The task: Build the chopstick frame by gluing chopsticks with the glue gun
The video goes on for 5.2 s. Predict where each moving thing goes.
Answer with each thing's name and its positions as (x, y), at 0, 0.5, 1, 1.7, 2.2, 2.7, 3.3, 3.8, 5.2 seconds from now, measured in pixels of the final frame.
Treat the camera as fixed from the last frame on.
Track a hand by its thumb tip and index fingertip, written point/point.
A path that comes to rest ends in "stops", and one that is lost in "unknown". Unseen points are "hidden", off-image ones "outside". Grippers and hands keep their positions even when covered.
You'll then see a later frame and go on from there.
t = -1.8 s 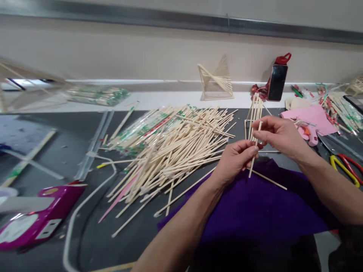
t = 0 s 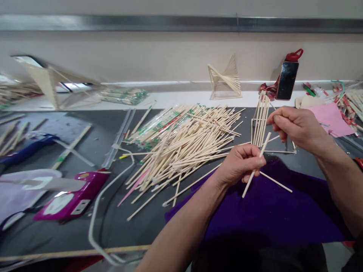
wooden chopstick: (256, 165) (252, 157) (248, 146) (249, 156) (254, 160) (256, 162) (263, 179) (251, 208) (251, 208)
left hand: (269, 161)/(261, 163) (264, 150)/(255, 155) (258, 142)/(248, 147) (251, 150)/(251, 149) (257, 156)/(259, 152) (260, 160)/(258, 157) (269, 183)/(261, 175) (232, 154)/(232, 152) (262, 144)/(255, 139)
right hand: (273, 118)/(268, 126) (265, 125)/(257, 128) (274, 113)/(269, 119) (266, 162)/(258, 164) (266, 159)/(262, 157) (264, 168)/(261, 171) (269, 167)/(271, 170) (267, 167)/(269, 169) (283, 185)/(276, 190)

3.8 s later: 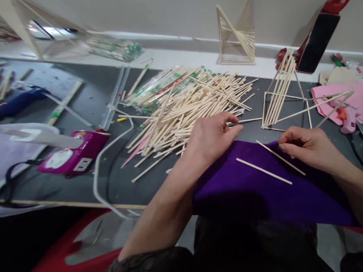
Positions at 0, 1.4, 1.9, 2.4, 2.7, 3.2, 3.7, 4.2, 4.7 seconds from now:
wooden chopstick: (264, 171) (264, 171) (264, 171) (264, 171) (264, 171) (263, 182) (294, 156) (301, 157) (308, 159)
wooden chopstick with glue residue: hidden (275, 124) (261, 127) (261, 128) (261, 123) (256, 119) (257, 122) (249, 100) (256, 117)
left hand: (242, 128)/(241, 125) (287, 116)/(278, 109) (269, 119)/(266, 114) (268, 119)/(264, 115) (271, 117)/(265, 113) (263, 110)/(259, 106) (263, 101)/(251, 110) (273, 117)/(262, 120) (285, 132)/(278, 134)
right hand: (280, 146)/(281, 149) (300, 167)/(290, 171) outside/(356, 79) outside/(356, 63) (357, 100)/(352, 108) (283, 187)/(284, 195) (293, 162)/(294, 162) (272, 137)/(275, 146) (280, 140)/(271, 144)

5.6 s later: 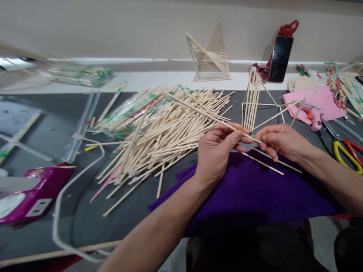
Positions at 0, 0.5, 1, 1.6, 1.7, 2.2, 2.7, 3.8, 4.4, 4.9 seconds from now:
wooden chopstick with glue residue: (217, 119) (220, 119) (221, 121) (220, 119) (220, 119) (224, 118) (225, 116) (234, 121) (232, 121) (229, 121)
left hand: (246, 131)/(243, 131) (242, 127)/(237, 126) (250, 135)/(247, 135) (247, 132)/(246, 130) (246, 130)/(243, 128) (251, 135)/(246, 131) (256, 138)/(249, 141) (255, 140)/(252, 139) (255, 140)/(253, 137) (254, 139)/(252, 135)
right hand: (259, 141)/(256, 143) (256, 137)/(252, 142) (261, 147)/(254, 152) (258, 145)/(258, 148) (257, 143)/(256, 146) (256, 150)/(256, 152) (257, 151)/(257, 156) (254, 154)/(257, 159) (255, 152)/(260, 157) (256, 149)/(257, 154)

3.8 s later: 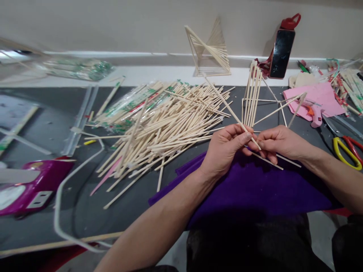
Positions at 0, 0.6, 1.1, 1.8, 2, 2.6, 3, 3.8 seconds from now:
wooden chopstick with glue residue: (234, 115) (232, 114) (229, 114) (231, 117) (234, 120) (244, 125) stops
left hand: (255, 134)/(252, 133) (255, 134)/(253, 132) (253, 133)/(252, 129) (256, 133)/(251, 134) (257, 133)/(252, 133) (261, 142)/(259, 143) (260, 144)/(259, 145) (263, 144)/(260, 144)
right hand: (254, 148)/(256, 153) (254, 146)/(260, 151) (255, 143)/(256, 149) (260, 151)/(259, 156) (262, 150)/(261, 155) (313, 71)/(315, 70) unknown

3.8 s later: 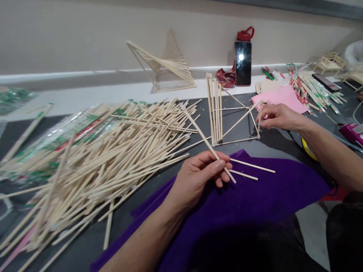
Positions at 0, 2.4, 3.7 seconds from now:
wooden chopstick with glue residue: (209, 145) (219, 152) (226, 187)
left hand: (230, 162)/(228, 161) (231, 165)/(232, 166) (234, 168)/(233, 176)
right hand: (261, 127)/(258, 123) (274, 34)/(267, 43) (220, 145)/(215, 152)

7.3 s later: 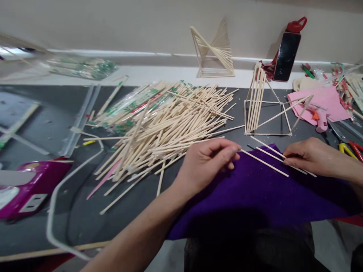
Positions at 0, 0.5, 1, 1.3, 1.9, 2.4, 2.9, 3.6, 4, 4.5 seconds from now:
wooden chopstick: (281, 160) (268, 161) (271, 143) (266, 148) (269, 147) (273, 149) stops
wooden chopstick: (264, 162) (263, 161) (269, 143) (263, 147) (265, 148) (268, 149) stops
wooden chopstick with glue residue: (283, 156) (270, 163) (274, 146) (269, 151) (272, 146) (275, 149) stops
wooden chopstick: hidden hidden hidden hidden hidden hidden hidden hidden (211, 51) (224, 119)
purple cloth: (255, 192) (255, 192) (255, 192) (255, 192) (255, 192) (255, 192) (251, 207) (251, 197) stops
left hand: (239, 148)/(242, 152) (263, 188)/(265, 184) (270, 180)/(270, 158) (269, 183)/(267, 169) (261, 190)/(260, 171) (241, 185)/(243, 170) (228, 176)/(237, 167) (227, 112)/(226, 119) (223, 75)/(222, 80) (210, 82)/(205, 95)
right hand: (283, 161)/(286, 165) (277, 164)/(278, 167) (277, 149)/(279, 150) (272, 153)/(273, 154) (272, 154)/(272, 145) (253, 172)/(250, 167) (230, 197)/(234, 200) (227, 203)/(231, 197) (229, 197)/(232, 197) (243, 198)/(259, 203)

